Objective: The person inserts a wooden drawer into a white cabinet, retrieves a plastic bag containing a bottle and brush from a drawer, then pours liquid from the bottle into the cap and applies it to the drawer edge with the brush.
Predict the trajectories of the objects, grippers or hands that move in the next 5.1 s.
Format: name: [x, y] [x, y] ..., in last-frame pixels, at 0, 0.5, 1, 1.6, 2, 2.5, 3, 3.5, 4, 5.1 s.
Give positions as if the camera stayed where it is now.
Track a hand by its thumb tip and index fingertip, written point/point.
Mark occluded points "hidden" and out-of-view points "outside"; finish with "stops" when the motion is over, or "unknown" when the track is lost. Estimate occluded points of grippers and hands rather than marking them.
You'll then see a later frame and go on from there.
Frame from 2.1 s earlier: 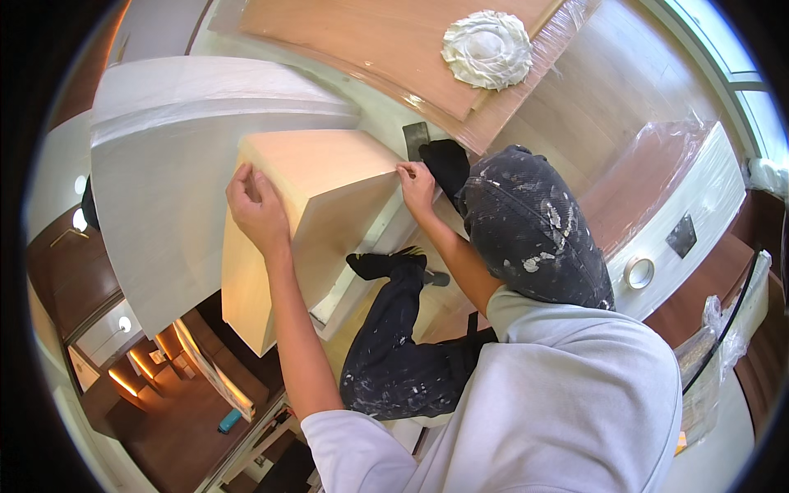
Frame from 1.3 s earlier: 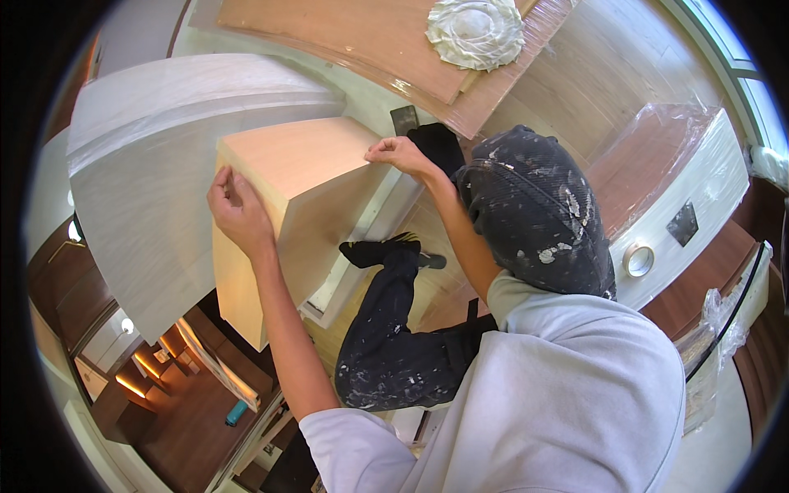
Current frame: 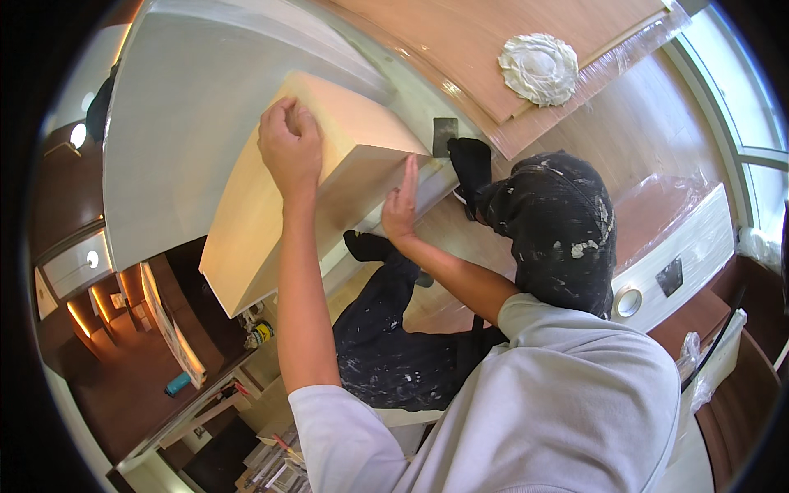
flat metal putty scraper: [445, 136] [445, 136] [445, 136] [448, 128] [442, 128] [405, 45] [639, 92] [528, 62] [528, 73] [528, 73]
left hand: [302, 109]/[295, 101] [309, 105]/[300, 98] [309, 104]/[302, 98] [315, 101]/[306, 98] [314, 104]/[305, 97] [332, 102]/[311, 79] [324, 91]/[302, 73] [328, 119]/[304, 105] [282, 112]/[287, 101] [244, 203]/[243, 198]
right hand: [396, 191]/[412, 156] [417, 181]/[438, 159] [430, 164]/[439, 152] [442, 143]/[446, 138] [438, 142]/[441, 132] [411, 87]/[418, 60] [651, 141]/[640, 119] [544, 81]/[531, 71] [571, 187]/[571, 181] [588, 261]/[590, 254]

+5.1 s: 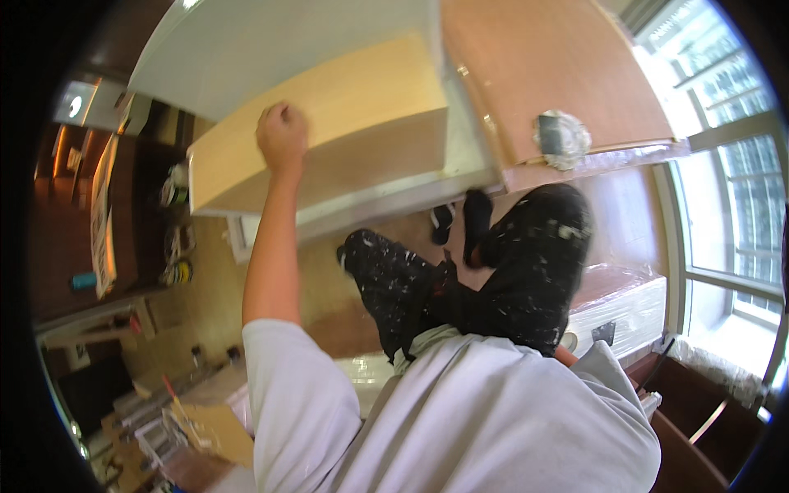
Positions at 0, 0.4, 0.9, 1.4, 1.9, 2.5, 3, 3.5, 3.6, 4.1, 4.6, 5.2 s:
left hand: [288, 106]/[286, 104] [292, 111]/[288, 109] [322, 139]/[296, 119] [378, 286]/[367, 294] [322, 320]/[336, 328] [327, 332]/[344, 334] [390, 311]/[414, 306] [332, 362]/[353, 352] [332, 366]/[354, 357] [270, 387]/[290, 381] [214, 346]/[233, 343] [174, 370]/[186, 366]
right hand: [533, 307]/[534, 302] [530, 311]/[531, 304] [530, 281]/[530, 283] [533, 184]/[532, 190] [406, 173]/[411, 176] [337, 187]/[346, 185] [263, 218]/[270, 211] [242, 242]/[255, 232] [244, 263]/[258, 250] [207, 268]/[217, 252] [159, 258]/[167, 253] [162, 288]/[167, 284]

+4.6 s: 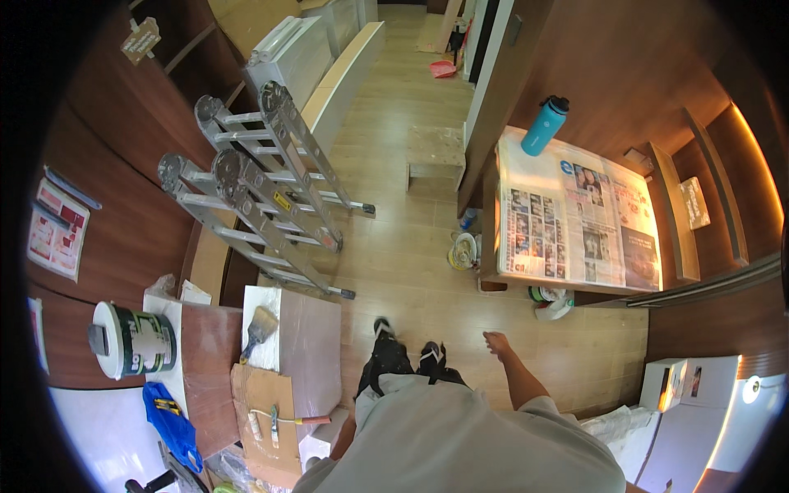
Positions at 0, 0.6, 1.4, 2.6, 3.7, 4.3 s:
left hand: [354, 394]/[353, 397] [346, 239]/[347, 252] [352, 188]/[351, 197] [348, 82]/[344, 88] [391, 7]/[387, 10] outside
right hand: [481, 331]/[482, 336] [453, 275]/[455, 276] [448, 151]/[449, 157] [429, 77]/[432, 84] [434, 34]/[434, 36] [439, 8]/[440, 10]

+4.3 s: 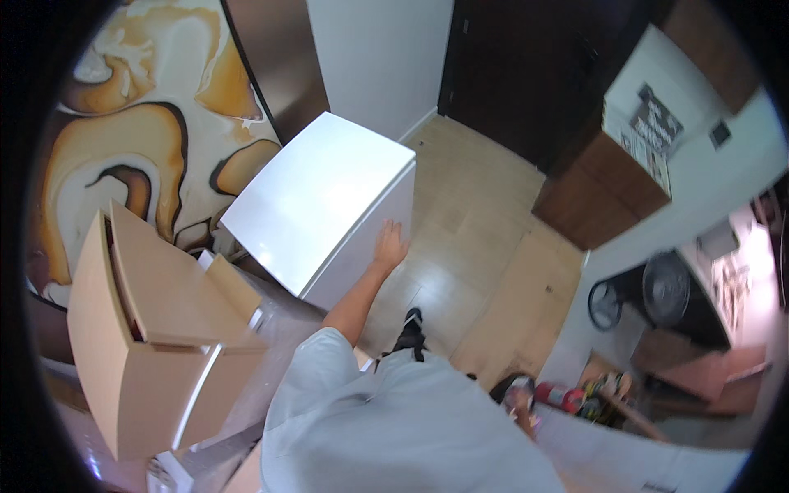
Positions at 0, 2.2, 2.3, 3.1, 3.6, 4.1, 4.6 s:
white cabinet door: [393, 216] [422, 216] [421, 217] [431, 210] [435, 208] [434, 205] [431, 201]
clear plastic bag with red-capped bottle: hidden hidden hidden hidden [397, 216] [410, 232] [390, 192]
left hand: [408, 241]/[398, 224] [367, 221]/[362, 224] [367, 222]/[361, 225] [382, 208]/[365, 218] [383, 205]/[380, 221] [408, 234]/[411, 248] [383, 193]/[373, 210]
right hand: [518, 378]/[515, 384] [460, 221]/[455, 214] [459, 222]/[454, 215] [460, 215]/[460, 209] stops

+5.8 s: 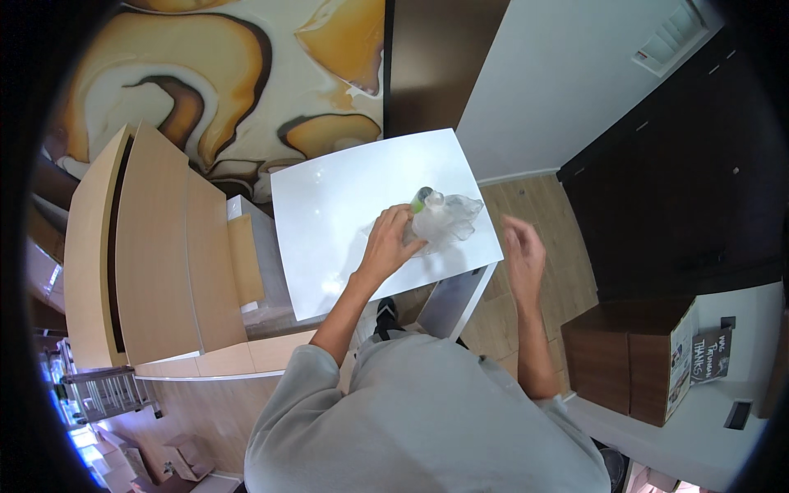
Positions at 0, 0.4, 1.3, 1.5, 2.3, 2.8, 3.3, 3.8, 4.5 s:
left hand: [419, 240]/[413, 218] [425, 211]/[427, 199] [443, 225]/[436, 205] [443, 229]/[435, 207] [433, 209]/[430, 203] stops
right hand: [501, 234]/[502, 222] [444, 216]/[438, 194] [450, 219]/[445, 203] [451, 218]/[447, 203] [441, 213]/[442, 203] [441, 209]/[444, 192] [443, 211]/[452, 204] [438, 210]/[441, 200] [438, 212]/[447, 202]

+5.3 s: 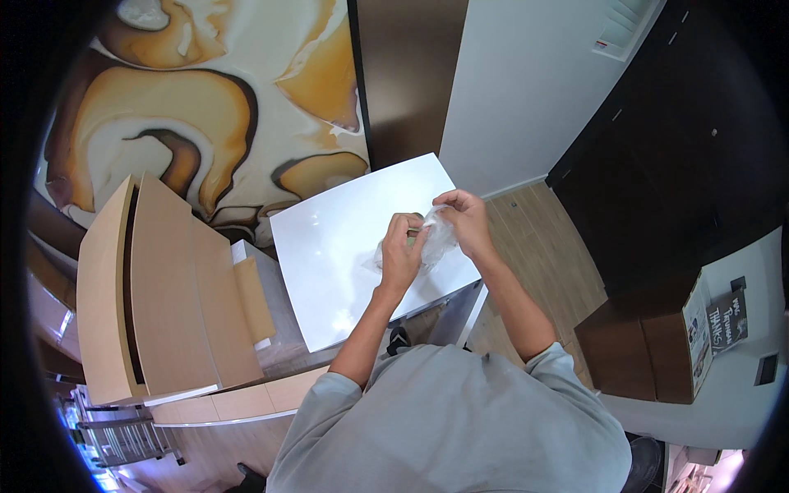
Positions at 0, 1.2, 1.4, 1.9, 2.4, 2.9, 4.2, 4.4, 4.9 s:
clear plastic bag with red-capped bottle: [429, 243] [406, 235] [419, 236] [432, 239] [425, 253] [422, 215] [420, 220] [437, 225] [463, 232]
left hand: [427, 229]/[421, 224] [421, 214]/[417, 199] [416, 206]/[419, 192] [434, 229]/[429, 200] [412, 207]/[411, 189] [404, 205]/[377, 165] [396, 192]/[414, 158] [421, 200]/[442, 169] [442, 213]/[433, 156]
right hand: [438, 212]/[435, 201] [435, 228]/[428, 213] [436, 224]/[430, 215] [434, 221]/[433, 209] [434, 229]/[430, 198] [459, 209]/[454, 188] [432, 196]/[420, 195] [434, 212]/[423, 201] [426, 226]/[421, 212]

